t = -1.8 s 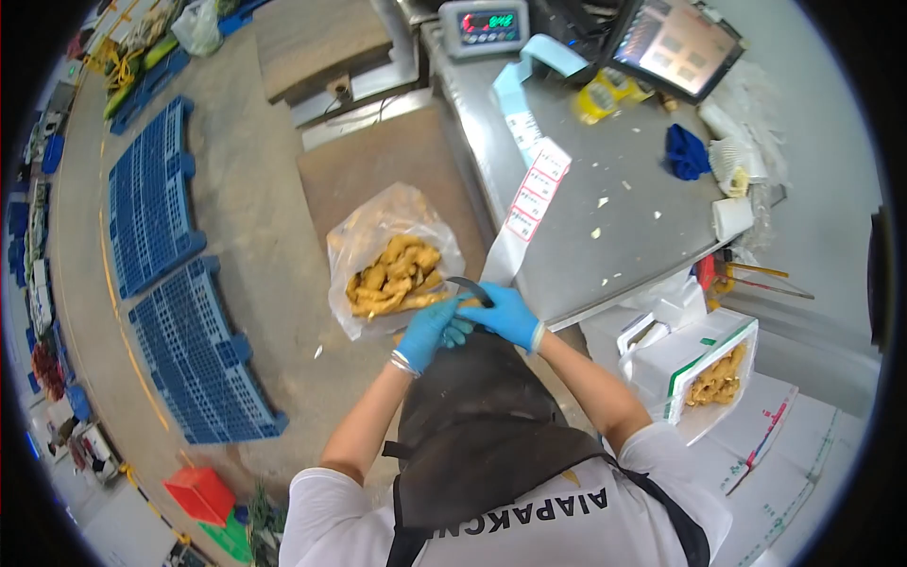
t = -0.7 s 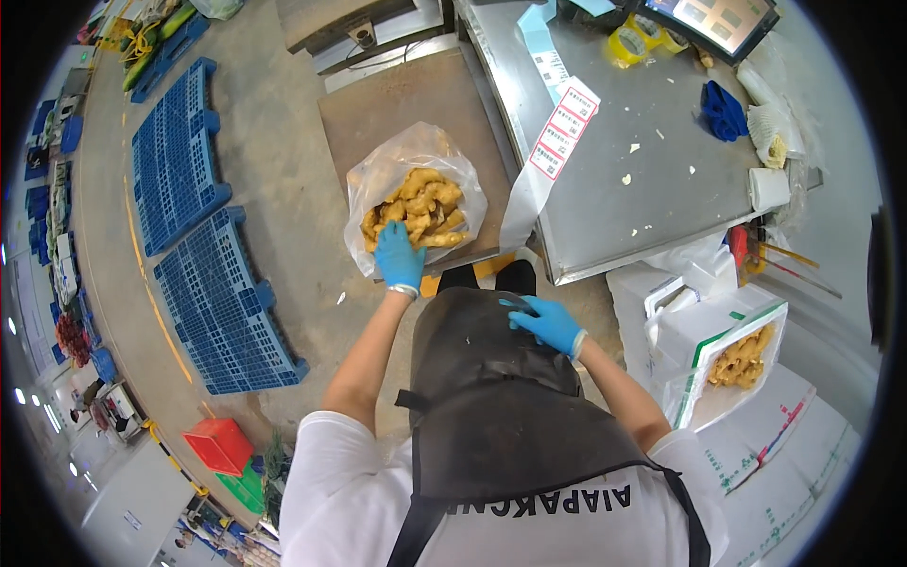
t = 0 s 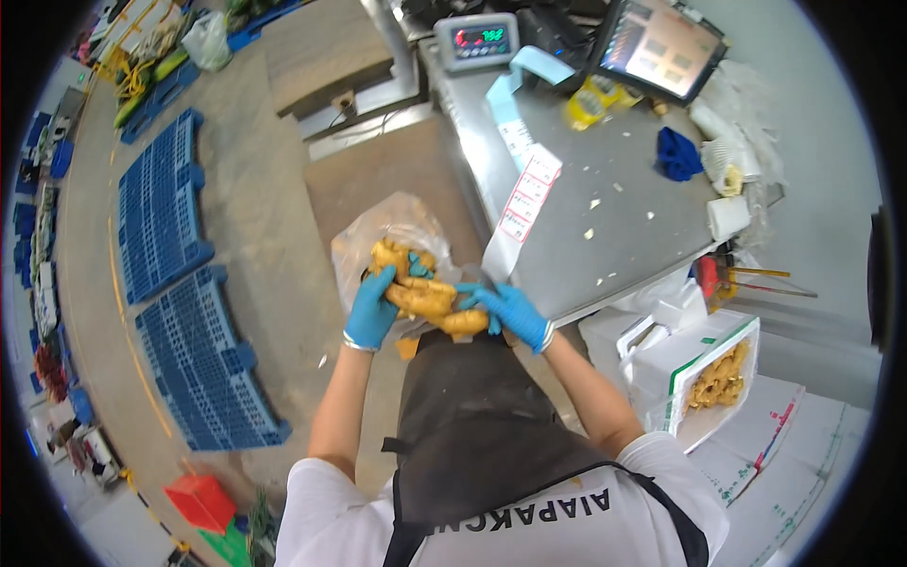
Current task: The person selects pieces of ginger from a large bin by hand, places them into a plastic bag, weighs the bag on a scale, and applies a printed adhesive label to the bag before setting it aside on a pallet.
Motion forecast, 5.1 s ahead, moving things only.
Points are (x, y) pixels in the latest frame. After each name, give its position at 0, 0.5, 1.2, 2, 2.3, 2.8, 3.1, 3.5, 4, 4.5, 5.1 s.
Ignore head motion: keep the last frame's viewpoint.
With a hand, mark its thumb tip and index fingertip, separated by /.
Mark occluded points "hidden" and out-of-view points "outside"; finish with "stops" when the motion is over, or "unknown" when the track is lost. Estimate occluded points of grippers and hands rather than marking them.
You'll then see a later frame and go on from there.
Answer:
curved knife with wooden handle: (485, 285) (516, 315) (476, 361) (470, 310) (464, 343) (409, 260) (437, 327) (474, 338) (589, 388) (696, 428) (673, 400)
large branched ginger root: (415, 288) (453, 293) (447, 323) (428, 322) (434, 323) (400, 280) hidden hidden hidden hidden hidden
long finger of ginger: (442, 315) (465, 320) (452, 354) (419, 366) (408, 368) (377, 375) (401, 340) (441, 314) (599, 346) hidden hidden
left hand: (390, 270)/(408, 259) (422, 265)/(457, 263) (430, 305)/(452, 310) (414, 313)/(426, 312) (401, 309)/(429, 315) (345, 336)/(375, 340) (363, 302)/(391, 304) (410, 271)/(437, 279) (614, 315)/(615, 334) (678, 428)/(682, 425) (664, 399)/(665, 387)
right hand: (475, 296)/(463, 292) (502, 346)/(494, 326) (466, 394)/(453, 358) (444, 306)/(457, 320) (449, 295)/(442, 316) (396, 271)/(403, 260) (432, 337)/(427, 325) (459, 350)/(455, 326) (580, 389)/(588, 371) (694, 428)/(686, 425) (668, 402)/(662, 406)

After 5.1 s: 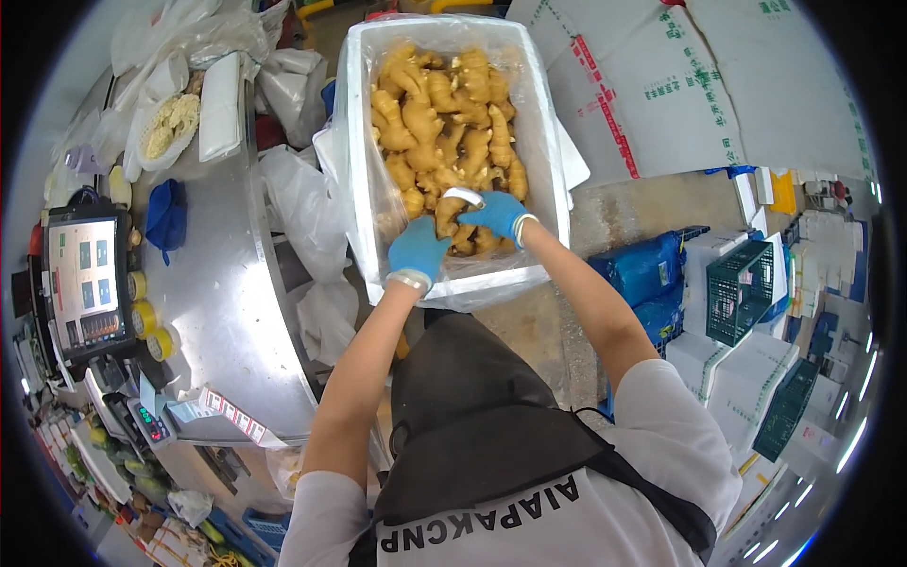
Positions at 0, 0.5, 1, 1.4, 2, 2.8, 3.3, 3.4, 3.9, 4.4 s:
clear plastic bag of ginger: (285, 469) (285, 469) (285, 469) (285, 469) (308, 472) (303, 506) (296, 515) (296, 509) (288, 491) (294, 475)
curved knife with wooden handle: (466, 197) (533, 226) (343, 383) (317, 460) (223, 303) (237, 311) stops
small ginger piece: hidden (441, 216) (330, 461) (339, 453) hidden hidden hidden hidden hidden hidden
slender ginger piece: (449, 213) (506, 190) hidden hidden hidden hidden hidden hidden hidden hidden
left hand: (447, 239)/(431, 229) (447, 230)/(436, 219) (314, 461)/(322, 449) (341, 452)/(343, 452) (357, 478)/(364, 491) (333, 528)/(337, 526) (305, 533)/(299, 526) (316, 517)/(310, 510) (295, 488)/(286, 480) (309, 471)/(311, 467)
right hand: (462, 218)/(475, 213) (518, 176)/(503, 194) (326, 395)/(326, 384) (306, 472)/(312, 459) (241, 304)/(216, 301) (271, 461)/(279, 465) (268, 493)/(269, 495) (284, 489)/(286, 493) (291, 481)/(290, 481) (274, 458)/(273, 451)

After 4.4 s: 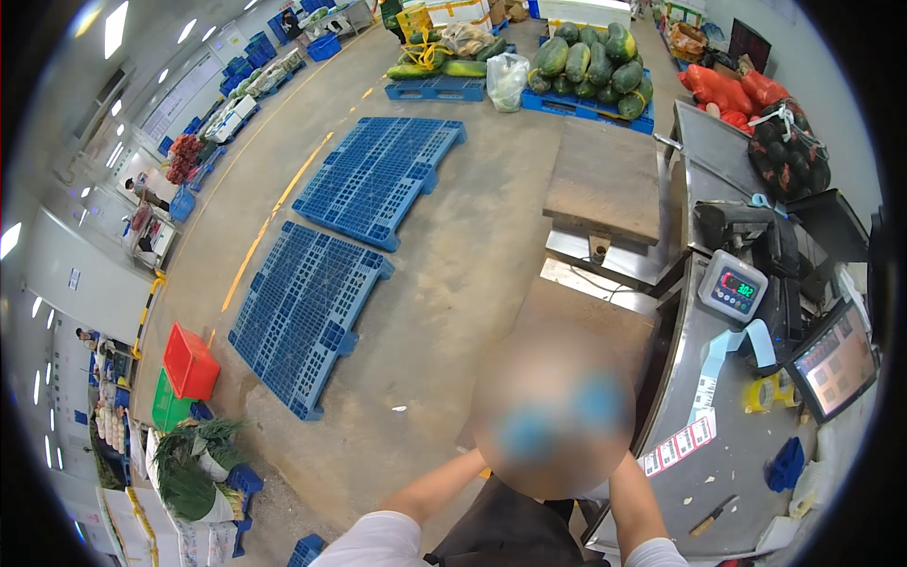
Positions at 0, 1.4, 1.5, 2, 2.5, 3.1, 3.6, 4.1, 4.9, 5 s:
strip of red-bordered labels: (673, 448) (673, 448) (673, 448) (673, 448) (673, 448) (661, 455) (703, 474) (796, 471) (796, 483) (807, 473)
single printed adhesive label: (652, 462) (652, 462) (652, 462) (652, 462) (652, 462) (652, 462) (700, 470) (794, 469) (789, 525) (786, 537)
left hand: (551, 427)/(548, 425) (566, 422)/(573, 403) (565, 424)/(572, 406) (562, 426)/(553, 426) (543, 444)/(543, 437) (619, 468)/(612, 455) (685, 490)/(688, 483) (776, 477)/(782, 465) (800, 473)/(805, 461) (826, 453)/(831, 440)
right hand: (588, 387)/(591, 388) (568, 416)/(566, 411) (566, 417)/(567, 411) (577, 397)/(580, 397) (568, 402)/(569, 395) (623, 499)/(624, 487) (697, 488)/(696, 483) (794, 483)/(800, 475) (788, 537)/(787, 535) unknown

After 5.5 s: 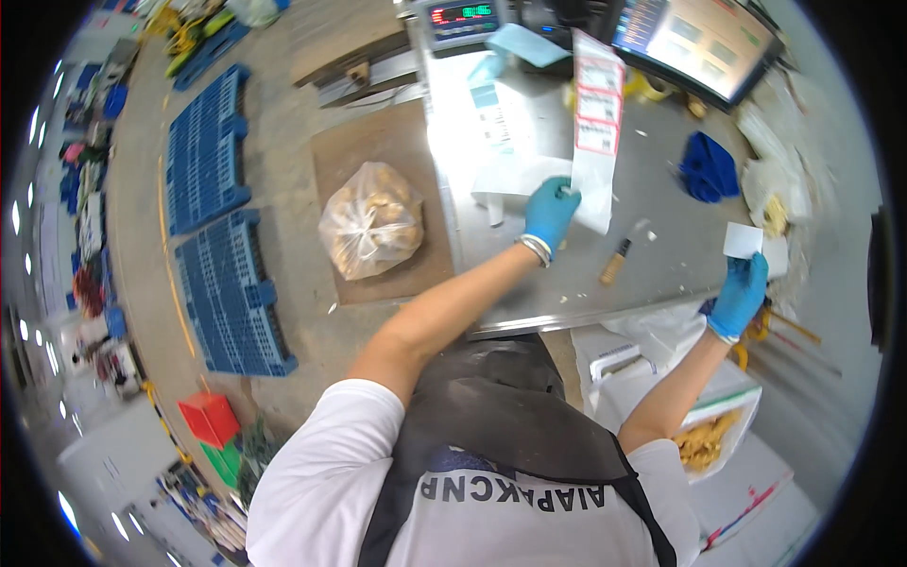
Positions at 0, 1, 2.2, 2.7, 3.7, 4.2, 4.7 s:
clear plastic bag of ginger: (371, 221) (371, 221) (395, 231) (299, 280) (247, 328) stops
strip of red-bordered labels: (594, 149) (569, 194) stops
single printed adhesive label: (743, 241) (284, 246) hidden hidden hidden (203, 363) hidden
left hand: (583, 193)/(567, 178) (333, 372)/(338, 369) (315, 413)/(324, 413) (298, 425)/(301, 423) (257, 423)/(265, 420) (251, 418)/(258, 416) (246, 412)/(250, 408)
right hand: (756, 259)/(751, 247) (352, 257)/(342, 232) (384, 242)/(398, 232) (290, 291)/(299, 282) (241, 330)/(243, 329) (273, 300)/(277, 296) (333, 384)/(340, 384)

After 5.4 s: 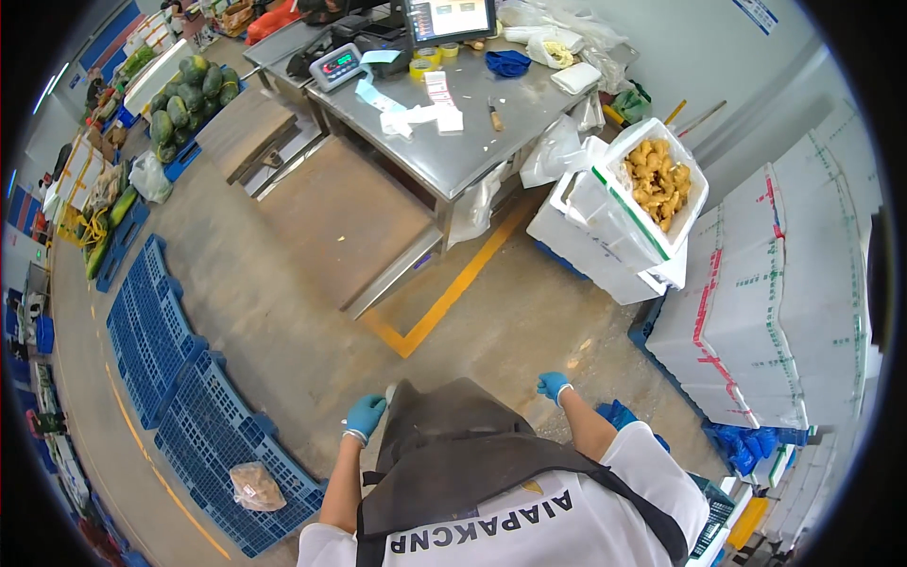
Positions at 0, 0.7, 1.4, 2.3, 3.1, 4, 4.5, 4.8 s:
empty clear plastic bag: hidden hidden (468, 211) (494, 254) (552, 185) (446, 150) (426, 159) (434, 161)
left hand: (384, 402)/(381, 399) (437, 188)/(438, 185) (445, 188)/(445, 174) (442, 188)/(438, 177) (517, 168)/(530, 188) (391, 162)/(382, 168) (399, 149)/(388, 133) (392, 157)/(390, 143)
right hand: (535, 380)/(535, 383) (508, 272)/(507, 273) (452, 216)/(454, 221) (504, 273)/(502, 276) (600, 200)/(601, 201) (487, 126)/(480, 129) (415, 135)/(405, 129) (466, 137)/(462, 126)

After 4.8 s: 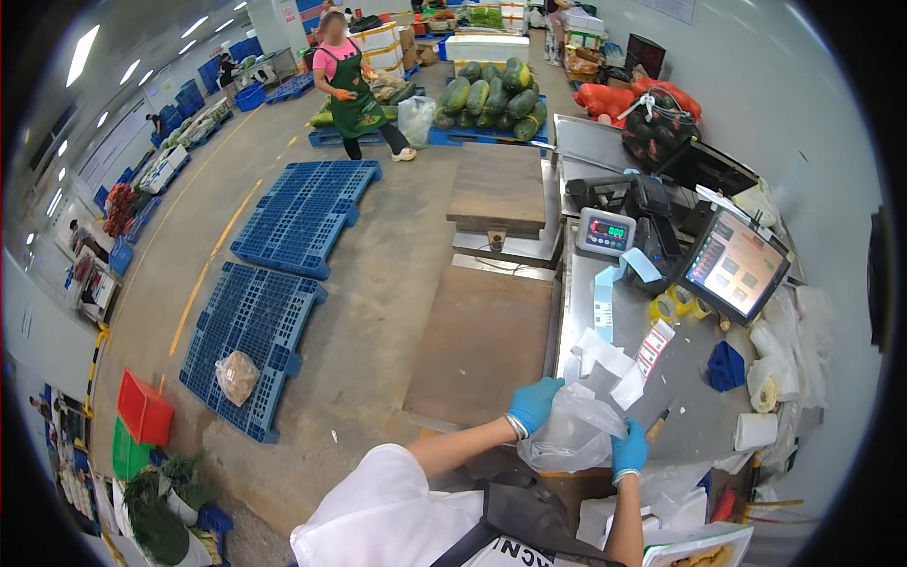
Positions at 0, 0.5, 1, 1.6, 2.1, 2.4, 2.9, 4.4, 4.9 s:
empty clear plastic bag: (572, 430) (583, 443) (588, 447) (590, 450) (593, 446) (551, 437) (473, 509) (464, 538) (544, 551)
left hand: (548, 394)/(561, 381) (555, 420)/(572, 403) (556, 427)/(576, 406) (558, 432)/(583, 408) (563, 427)/(582, 404) (517, 425)/(530, 398) (429, 519)/(421, 516) outside/(461, 561) (540, 546)/(537, 540)
right hand: (619, 433)/(628, 420) (613, 464)/(625, 449) (612, 470)/(629, 452) (611, 475)/(630, 459) (609, 468)/(625, 453) (586, 441)/(589, 417) (511, 481)/(498, 464) (510, 532)/(520, 499) outside/(584, 564)

